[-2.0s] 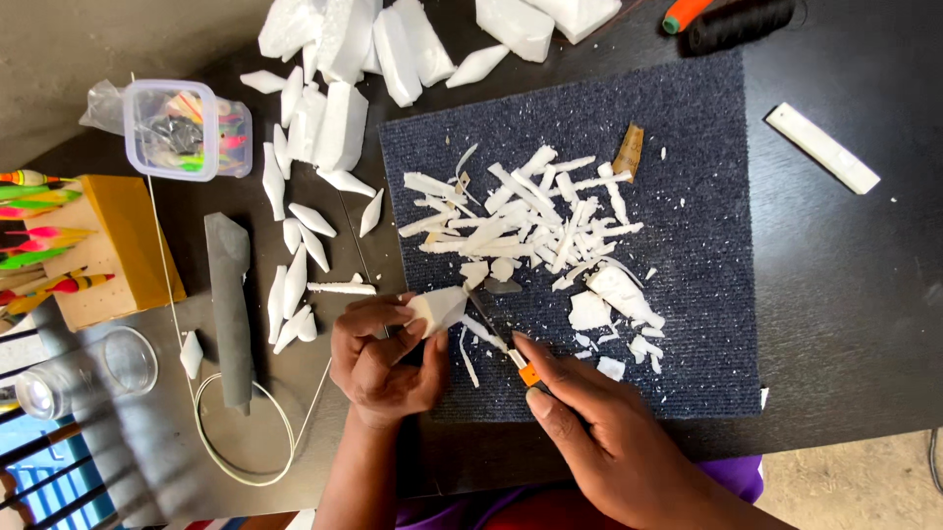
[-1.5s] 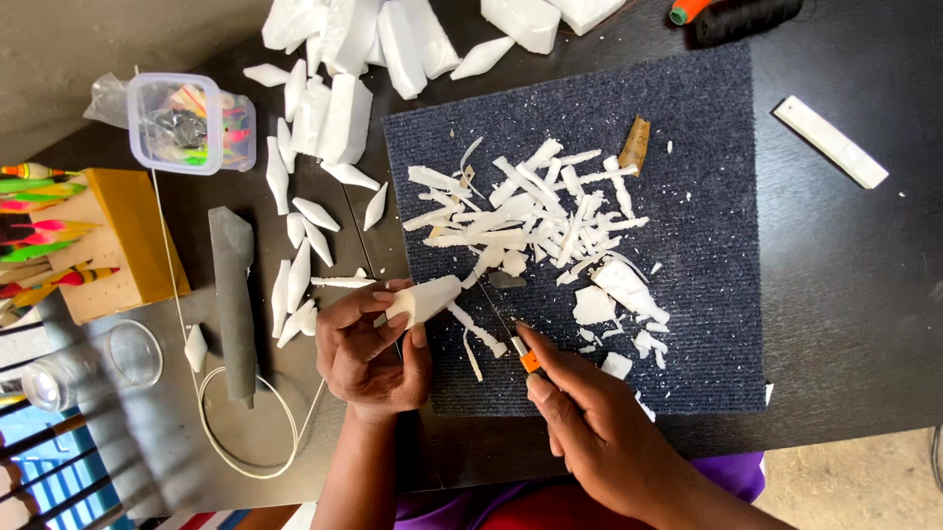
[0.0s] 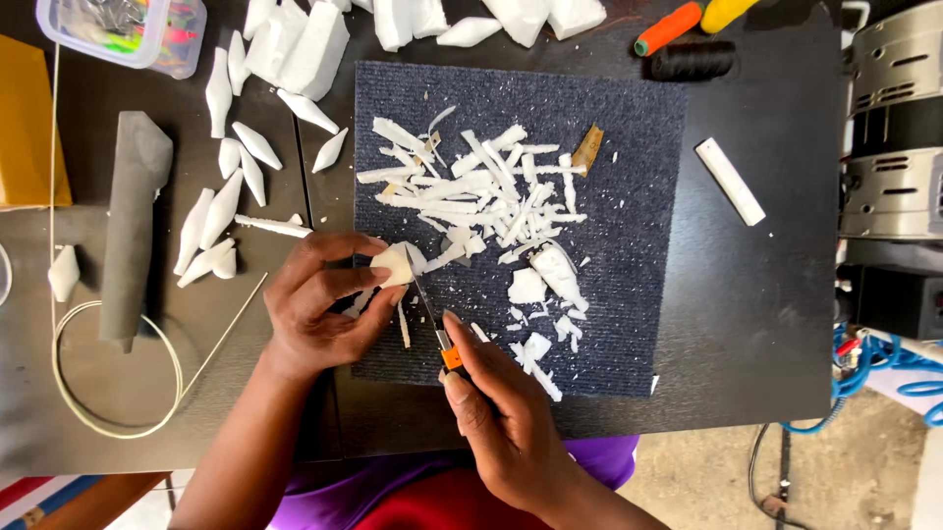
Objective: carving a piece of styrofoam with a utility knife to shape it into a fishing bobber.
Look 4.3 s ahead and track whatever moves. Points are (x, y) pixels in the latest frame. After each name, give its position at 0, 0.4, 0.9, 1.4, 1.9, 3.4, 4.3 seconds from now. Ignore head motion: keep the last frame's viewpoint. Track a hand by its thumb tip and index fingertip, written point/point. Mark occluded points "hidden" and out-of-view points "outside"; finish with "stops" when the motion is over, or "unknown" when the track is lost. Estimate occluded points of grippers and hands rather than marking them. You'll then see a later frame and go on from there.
white styrofoam piece: (396, 264) (396, 268) (377, 262) (378, 244) (387, 249) (396, 270) (394, 277)
orange and black utility knife: (451, 358) (451, 354) (469, 345) (475, 355) (468, 351) (456, 348) (449, 355)
left hand: (399, 284)/(379, 278) (415, 292)/(379, 282) (370, 285)/(355, 267) (362, 264)/(347, 236) (387, 271)/(372, 246) (408, 297)/(392, 251) (406, 298)/(392, 259)
right hand: (454, 385)/(443, 318) (458, 381)/(447, 316) (472, 370)/(466, 310) (479, 380)/(473, 320) (473, 375)/(465, 315) (457, 375)/(461, 307) (452, 381)/(453, 312)

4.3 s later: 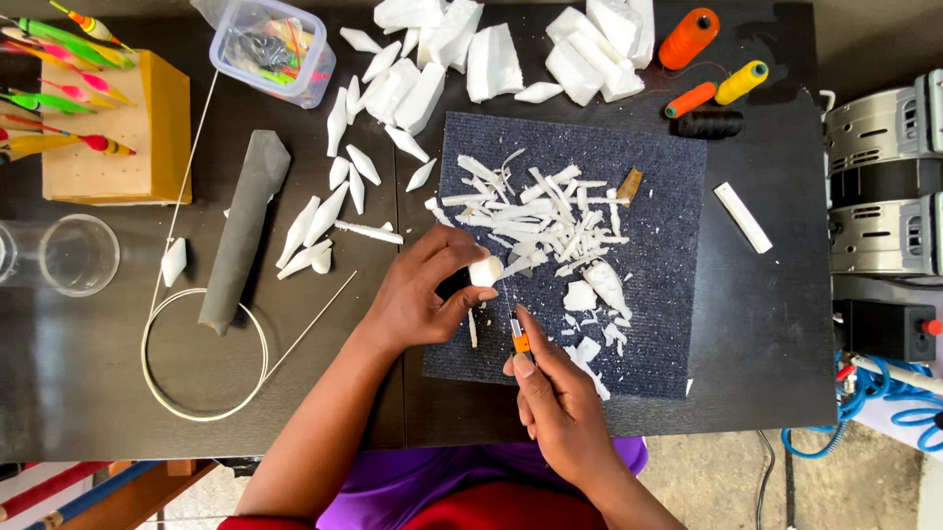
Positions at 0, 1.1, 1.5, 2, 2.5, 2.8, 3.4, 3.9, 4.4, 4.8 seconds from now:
orange and black utility knife: (520, 343) (514, 310) (520, 327) (521, 324) (518, 318) (525, 340) (517, 334) stops
left hand: (494, 289)/(485, 255) (492, 283)/(481, 254) (494, 281)/(484, 252) (496, 277)/(483, 252) (494, 280)/(481, 252) (487, 279)/(476, 248) (476, 275)/(474, 257) (478, 280)/(474, 272) (482, 275)/(475, 267) (481, 278)/(470, 278)
right hand: (526, 363)/(522, 309) (519, 330)/(512, 282) (524, 343)/(517, 295) (527, 341)/(518, 297) (520, 332)/(517, 288) (531, 351)/(525, 308) (520, 355)/(524, 300) (517, 364)/(513, 312) stops

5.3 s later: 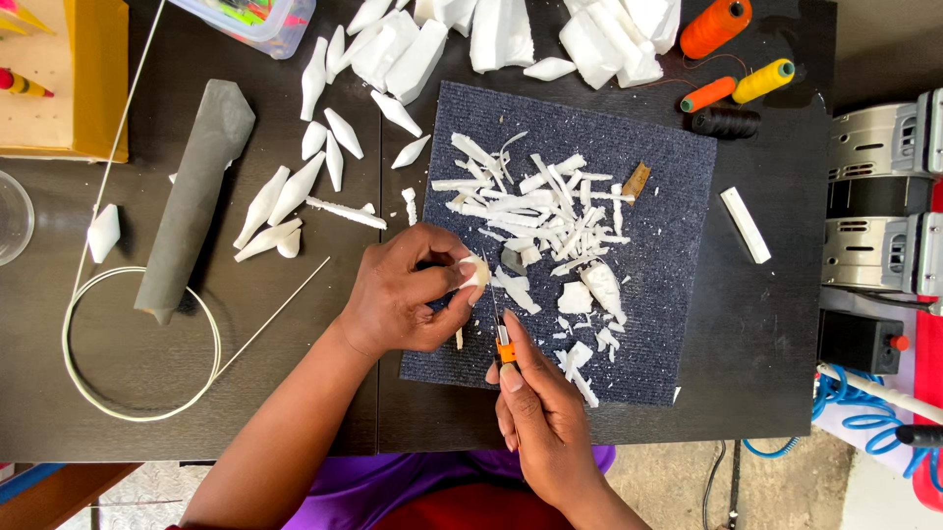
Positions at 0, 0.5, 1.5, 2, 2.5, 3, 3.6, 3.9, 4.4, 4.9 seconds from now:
white styrofoam piece: (474, 272) (475, 272) (475, 269) (473, 269) (474, 269) (472, 268) (466, 264) (461, 266) (458, 267) (457, 259)
orange and black utility knife: (507, 352) (502, 346) (508, 329) (506, 323) (504, 323) (508, 333) (528, 353) (533, 342) (544, 270) (515, 262)
left hand: (475, 286)/(463, 281) (476, 286)/(463, 281) (476, 281)/(459, 284) (474, 278)/(454, 286) (475, 280)/(455, 283) (473, 280)/(456, 283) (461, 274)/(462, 265) (453, 280)/(459, 271) (462, 282)/(466, 268) (466, 275)/(464, 259)
right hand: (512, 375)/(509, 318) (509, 366)/(505, 309) (513, 353)/(509, 296) (510, 346)/(506, 293) (509, 345)/(504, 291) (513, 350)/(507, 300) (534, 371)/(526, 317) (536, 362)/(533, 309) (559, 283)/(536, 226) (530, 280)/(504, 224)

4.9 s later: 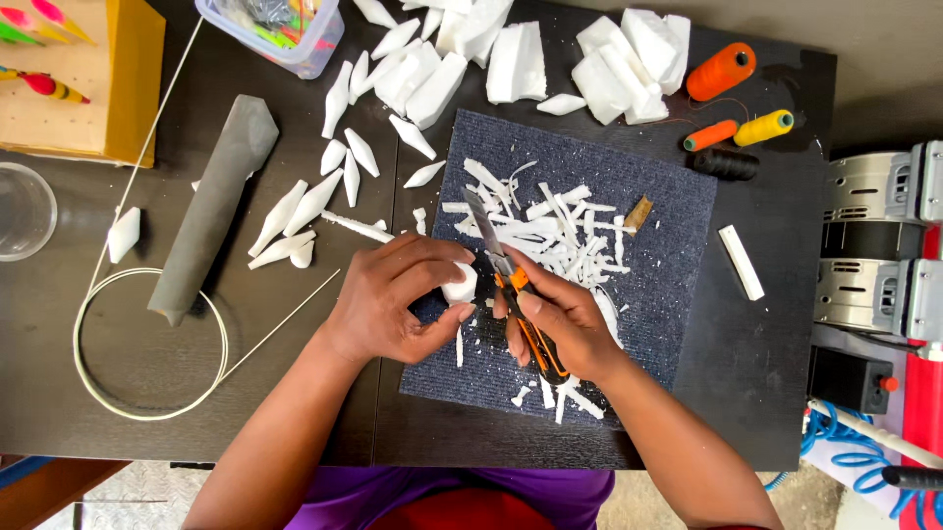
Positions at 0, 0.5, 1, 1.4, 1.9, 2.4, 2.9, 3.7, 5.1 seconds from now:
orange and black utility knife: (514, 287) (533, 285) (542, 285) (530, 302) (523, 305) (526, 308) (513, 338) (505, 330) (511, 344)
left hand: (467, 299)/(466, 283) (456, 283)/(462, 273) (459, 285)/(465, 273) (463, 284)/(467, 272) (464, 282)/(460, 271) (467, 286)/(463, 277) (470, 289)/(452, 282) (475, 295)/(460, 289) (465, 294)/(447, 290)
right hand: (528, 305)/(506, 250) (544, 310)/(529, 247) (556, 301)/(535, 245) (545, 313)/(523, 257) (535, 313)/(513, 265) (536, 321)/(511, 270) (517, 350)/(500, 296) (508, 341)/(493, 288) (517, 350)/(495, 298)

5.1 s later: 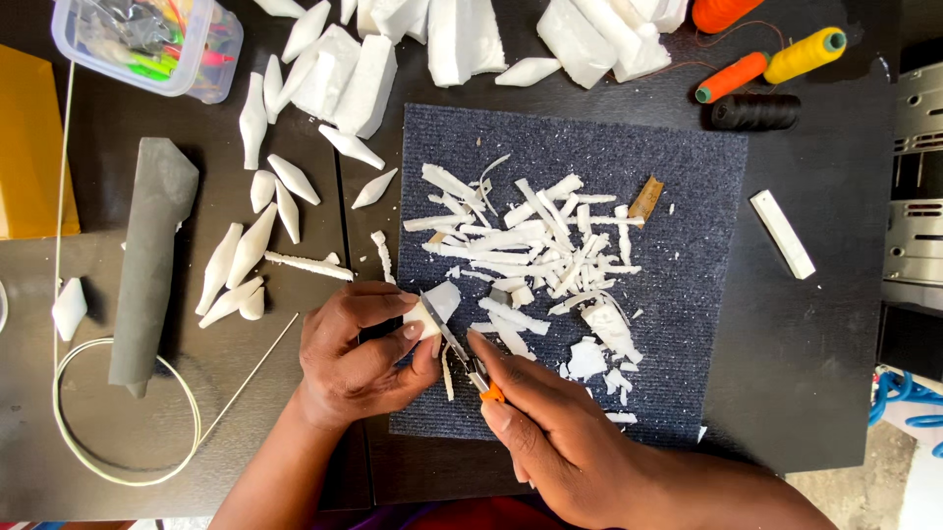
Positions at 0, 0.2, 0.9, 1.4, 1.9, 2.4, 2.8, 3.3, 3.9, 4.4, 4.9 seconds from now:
white styrofoam piece: (432, 309) (433, 309) (432, 318) (450, 313) (420, 344) (427, 365) (427, 381) (409, 413) (396, 403) (395, 399) (390, 409)
orange and black utility knife: (492, 393) (492, 389) (507, 408) (526, 393) (650, 373) (733, 315) (706, 301) (634, 392) (485, 483) (492, 477) (466, 459)
dark blue ribbed mat: (560, 275) (560, 275) (560, 275) (560, 275) (560, 275) (546, 290) (507, 298) (488, 286) stops
left hand: (433, 336)/(411, 335) (435, 337)/(412, 335) (437, 341)/(411, 339) (454, 330)/(445, 313) (422, 356)/(414, 302) (425, 372)/(411, 319) (428, 387)/(402, 343) (421, 433)/(393, 424) (409, 442)/(380, 415) (406, 438)/(377, 418) (403, 435)/(375, 421)
right hand: (498, 404)/(471, 334) (500, 404)/(472, 333) (512, 428)/(492, 360) (531, 412)/(514, 350) (613, 377)/(614, 344) (693, 320)/(743, 276) (674, 307)/(696, 260) (621, 406)/(626, 311) (489, 494)/(458, 435) (493, 489)/(467, 420) (464, 479)/(440, 417)

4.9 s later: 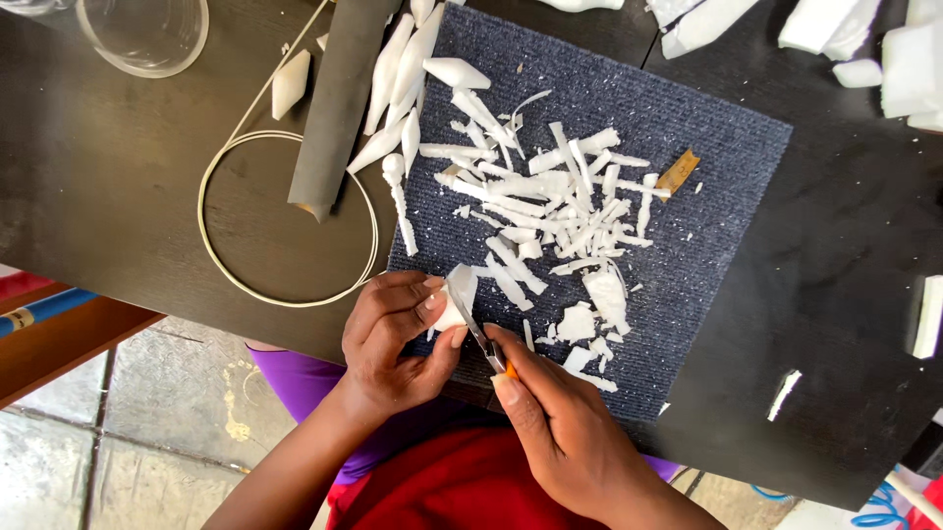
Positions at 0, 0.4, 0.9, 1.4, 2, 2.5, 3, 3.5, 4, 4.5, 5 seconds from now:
white styrofoam piece: (455, 297) (455, 302) (458, 305) (464, 305) (461, 305) (465, 304) (459, 305) (461, 304) (463, 305) (463, 306) (474, 307)
orange and black utility knife: (507, 371) (507, 363) (508, 363) (517, 374) (503, 336) (520, 362) (520, 356) (520, 352) (501, 326) (506, 331) (566, 349)
right hand: (505, 386)/(490, 325) (505, 382)/(487, 324) (508, 382)/(485, 325) (516, 387)/(490, 331) (521, 356)/(490, 310) (535, 380)/(497, 336) (533, 370)/(495, 328) (523, 360)/(512, 336) (508, 337)/(507, 327) (512, 347)/(506, 341) (575, 365)/(553, 350)

